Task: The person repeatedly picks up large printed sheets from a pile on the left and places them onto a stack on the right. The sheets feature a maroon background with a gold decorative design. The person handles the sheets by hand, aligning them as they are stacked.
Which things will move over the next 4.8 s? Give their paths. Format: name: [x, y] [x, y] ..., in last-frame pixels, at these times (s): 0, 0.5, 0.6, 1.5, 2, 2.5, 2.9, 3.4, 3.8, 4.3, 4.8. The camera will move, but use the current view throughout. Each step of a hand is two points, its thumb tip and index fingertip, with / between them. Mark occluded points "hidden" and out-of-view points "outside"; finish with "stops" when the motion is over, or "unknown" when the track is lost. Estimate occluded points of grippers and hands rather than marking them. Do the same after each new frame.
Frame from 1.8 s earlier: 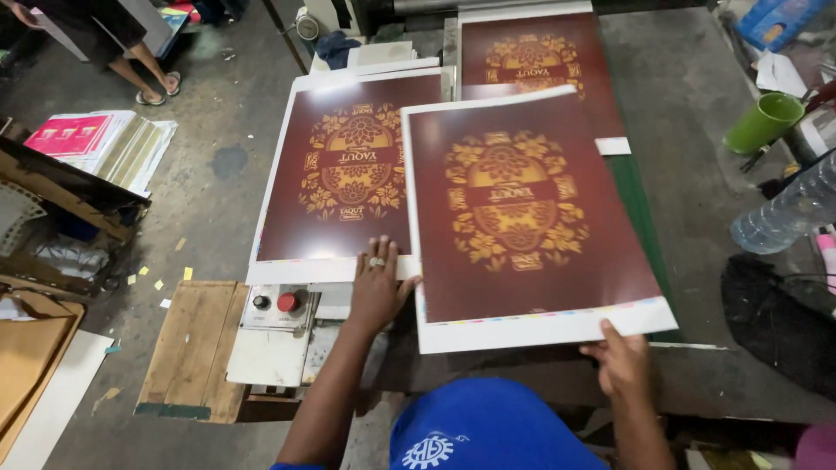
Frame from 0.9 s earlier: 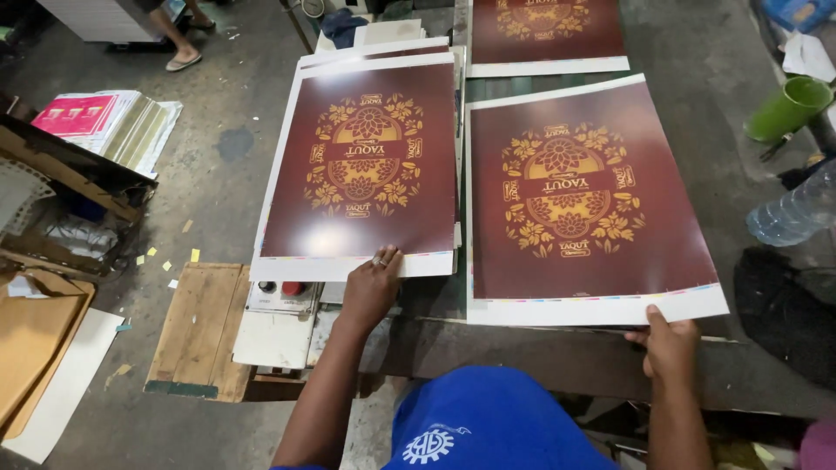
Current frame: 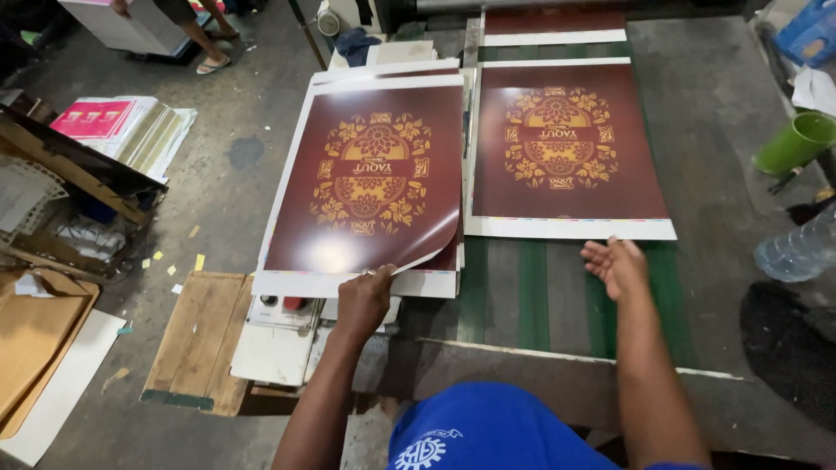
maroon and gold printed sheet: [559, 137] [555, 65] [554, 57] outside outside outside hidden hidden hidden hidden hidden
maroon and gold printed sheet: [370, 170] [379, 117] [381, 110] [562, 122] [559, 100] outside outside outside outside outside hidden
maroon and gold printed sheet: hidden hidden hidden [382, 142] [378, 141] [402, 145] [463, 163] [566, 195] [571, 188] [561, 127] [564, 12]
maroon and gold printed sheet: hidden hidden hidden hidden hidden hidden [402, 79] [402, 79] [407, 94] [393, 108] [454, 112]
left hand: [389, 275]/[394, 266] [401, 263]/[404, 249] [402, 261]/[405, 249] [446, 270]/[423, 227] [405, 255]/[408, 240] [430, 259]/[436, 242] [490, 274]/[479, 248] [427, 272]/[401, 235] [402, 255]/[402, 248] [401, 263]/[403, 246] [497, 286]/[498, 267]
right hand: [612, 235]/[604, 235] [577, 158]/[575, 154] [573, 149]/[574, 147] [631, 275]/[635, 272] [619, 231]/[618, 228] [549, 256]/[545, 244] [571, 273]/[567, 264] [673, 323]/[677, 313] [663, 312]/[669, 305] [620, 235]/[621, 231] [527, 300]/[517, 290]

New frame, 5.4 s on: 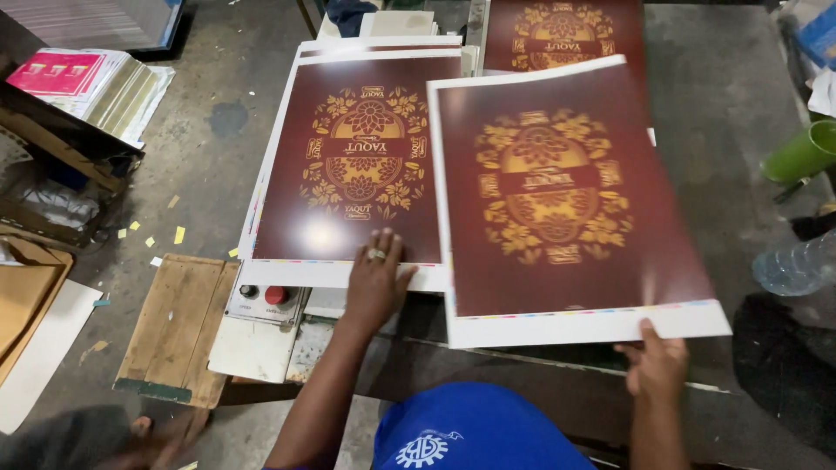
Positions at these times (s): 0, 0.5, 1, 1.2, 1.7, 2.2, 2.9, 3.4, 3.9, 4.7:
maroon and gold printed sheet: [549, 183] [596, 192] [606, 140] [574, 133] [565, 67] [570, 30] [570, 30] [570, 30] [570, 30] hidden
maroon and gold printed sheet: [364, 150] [367, 150] [373, 144] [374, 130] [378, 110] [413, 174] [585, 197] [583, 132] [669, 73] [669, 73]
maroon and gold printed sheet: hidden hidden hidden hidden hidden [299, 176] [361, 154] [363, 151] [437, 194] [588, 262]
maroon and gold printed sheet: hidden hidden hidden hidden hidden hidden hidden hidden [314, 131] [368, 157]
left hand: [416, 270]/[400, 241] [417, 293]/[391, 242] [378, 269]/[383, 255] [384, 279]/[387, 256] [373, 263]/[377, 245] [493, 309]/[491, 283] [378, 313]/[368, 267] [361, 283]/[366, 265] [491, 349]/[490, 311] [359, 271]/[360, 261]
right hand: [642, 319]/[645, 314] [660, 320]/[664, 312] [665, 268]/[668, 260] [633, 260]/[638, 252] [607, 190]/[606, 188] [520, 294]/[511, 282] [647, 327]/[651, 322] [607, 259]/[600, 255] [503, 322]/[494, 312] [652, 390]/[652, 384]

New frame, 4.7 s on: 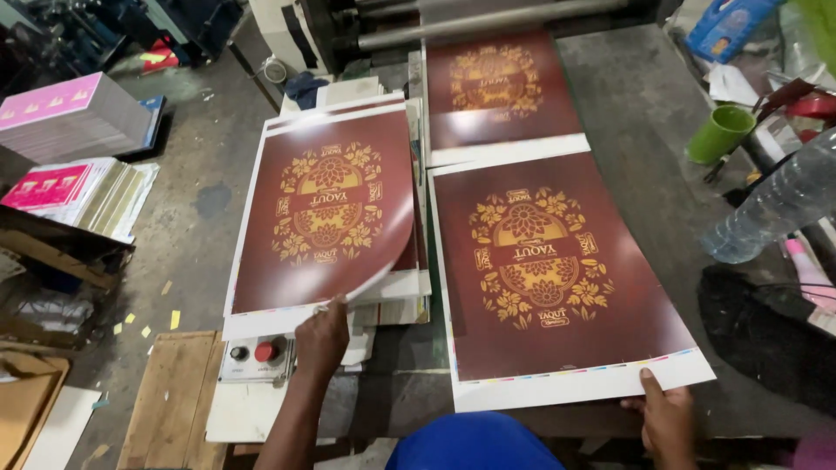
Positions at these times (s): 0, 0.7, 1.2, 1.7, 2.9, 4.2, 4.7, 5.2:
maroon and gold printed sheet: [538, 256] [501, 190] [482, 164] [482, 164] [482, 164] hidden hidden hidden
maroon and gold printed sheet: [328, 201] [321, 204] [387, 241] [512, 241] [474, 74] stops
maroon and gold printed sheet: hidden hidden [298, 197] [298, 197] [259, 255] [503, 257] [485, 253] [495, 199]
maroon and gold printed sheet: hidden hidden hidden hidden hidden [276, 185] [291, 183] [315, 190]
left hand: [342, 308]/[341, 299] [350, 316]/[352, 305] [469, 359]/[468, 344] [365, 309]/[339, 280] [362, 344]/[360, 329] [317, 298]/[300, 266] [283, 270]/[282, 269] [314, 303]/[316, 285]
right hand: [644, 368]/[644, 362] [602, 295]/[605, 291] [503, 339]/[497, 334] [636, 369]/[636, 358] [584, 345]/[590, 333] [639, 408]/[649, 391] [620, 377]/[628, 366] [582, 300]/[586, 293]

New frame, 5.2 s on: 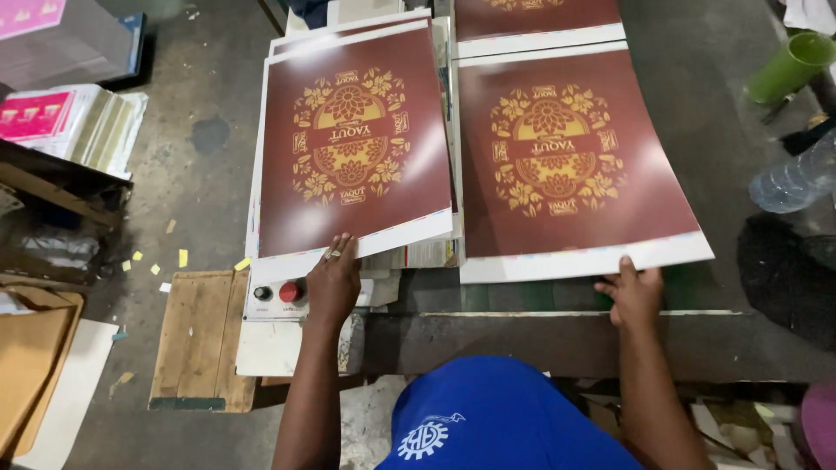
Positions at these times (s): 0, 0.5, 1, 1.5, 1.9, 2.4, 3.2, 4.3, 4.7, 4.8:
maroon and gold printed sheet: [553, 148] outside outside outside outside outside outside hidden hidden hidden
maroon and gold printed sheet: [349, 136] [420, 174] [504, 172] [604, 194] [586, 196] [555, 138] [538, 6] stops
maroon and gold printed sheet: hidden [384, 104] [384, 104] [393, 125] [420, 147] [394, 171] [477, 235] [581, 205] [558, 152] [561, 144]
maroon and gold printed sheet: hidden hidden hidden hidden hidden hidden [321, 107] [349, 133] [346, 142] [343, 143]
left hand: [350, 257]/[352, 238] [466, 297]/[466, 278] [390, 247]/[374, 223] [364, 242]/[360, 222] [367, 243]/[370, 235] [373, 265]/[371, 258] [450, 272]/[449, 269] [367, 242]/[366, 236] [365, 255]/[370, 240] [356, 249]/[359, 235]
right hand: [625, 257]/[627, 250] [530, 289]/[524, 269] [590, 284]/[585, 273] [659, 319]/[658, 307] [646, 326]/[646, 313] [607, 246]/[607, 235] [556, 292]/[550, 286] [650, 327]/[653, 316] [632, 247]/[632, 238] [633, 244]/[629, 236]

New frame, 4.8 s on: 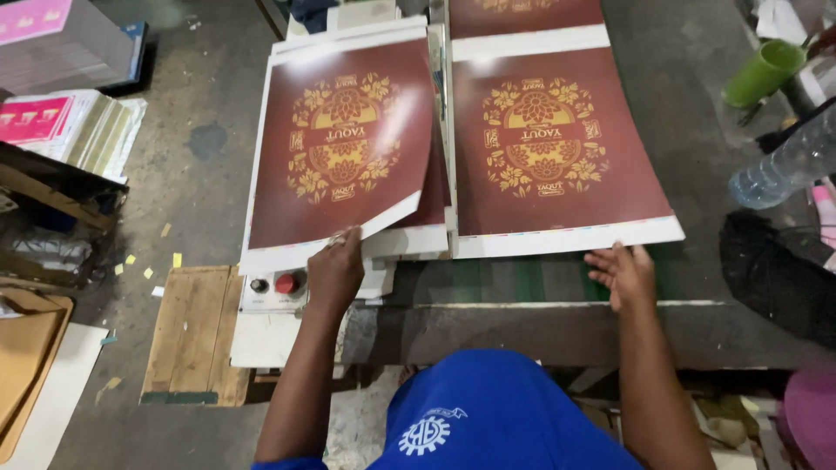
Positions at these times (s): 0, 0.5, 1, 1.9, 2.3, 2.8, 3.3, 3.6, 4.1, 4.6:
maroon and gold printed sheet: [542, 136] [536, 53] [536, 53] [536, 53] [536, 53] [536, 53] hidden hidden hidden hidden
maroon and gold printed sheet: [342, 137] [402, 181] [513, 185] [544, 173] [509, 29] stops
maroon and gold printed sheet: hidden [282, 141] [282, 141] [335, 132] [309, 145] [383, 179] [516, 175] [555, 193] [539, 180] [513, 19]
maroon and gold printed sheet: hidden hidden hidden hidden hidden [263, 171] [263, 171] [326, 129] [333, 138] [330, 142]
left hand: [351, 243]/[355, 230] [484, 301]/[480, 278] [400, 249]/[373, 213] [377, 258]/[372, 238] [336, 246]/[333, 226] [479, 303]/[473, 271] [384, 268]/[371, 228] [348, 238]/[349, 224] [363, 246]/[362, 235] [358, 250]/[358, 240]
right hand: [616, 243]/[613, 236] [506, 292]/[501, 284] [626, 306]/[625, 297] [633, 303]/[639, 295] [615, 278]/[621, 270] [516, 281]/[508, 276] [636, 308]/[636, 298] [664, 332]/[665, 323] [638, 318]/[638, 310] [611, 277]/[623, 267]

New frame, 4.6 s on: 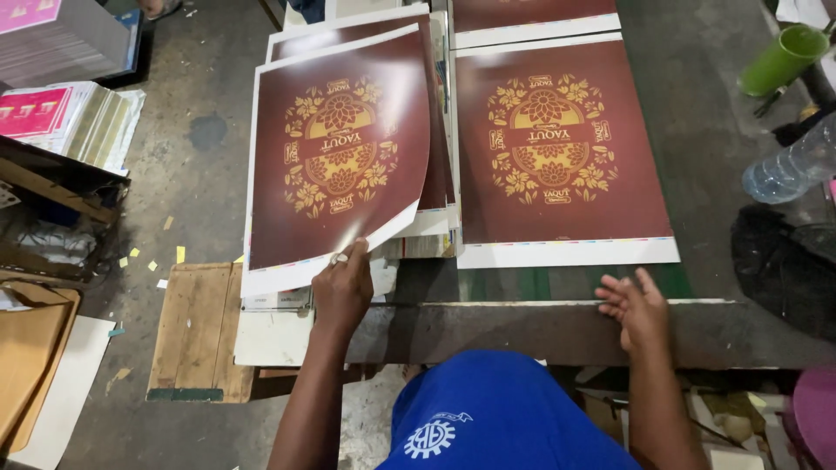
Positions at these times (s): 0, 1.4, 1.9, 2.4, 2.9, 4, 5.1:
maroon and gold printed sheet: [337, 146] [576, 203] [563, 199] [541, 126] stops
maroon and gold printed sheet: hidden [347, 132] [351, 146] [350, 151] [417, 180] [569, 206] [540, 108]
maroon and gold printed sheet: hidden hidden hidden hidden [296, 123] [347, 123] [413, 187]
left hand: [366, 254]/[365, 243] [362, 240]/[358, 225] [365, 247]/[363, 236] [368, 261]/[368, 247] [492, 315]/[486, 288] [354, 215]/[352, 212] [492, 317]/[488, 298]
right hand: [624, 280]/[637, 269] [673, 334]/[674, 325] [655, 331]/[658, 318] [625, 261]/[636, 252] [521, 296]/[514, 285] [666, 343]/[674, 332] [513, 300]/[507, 291]

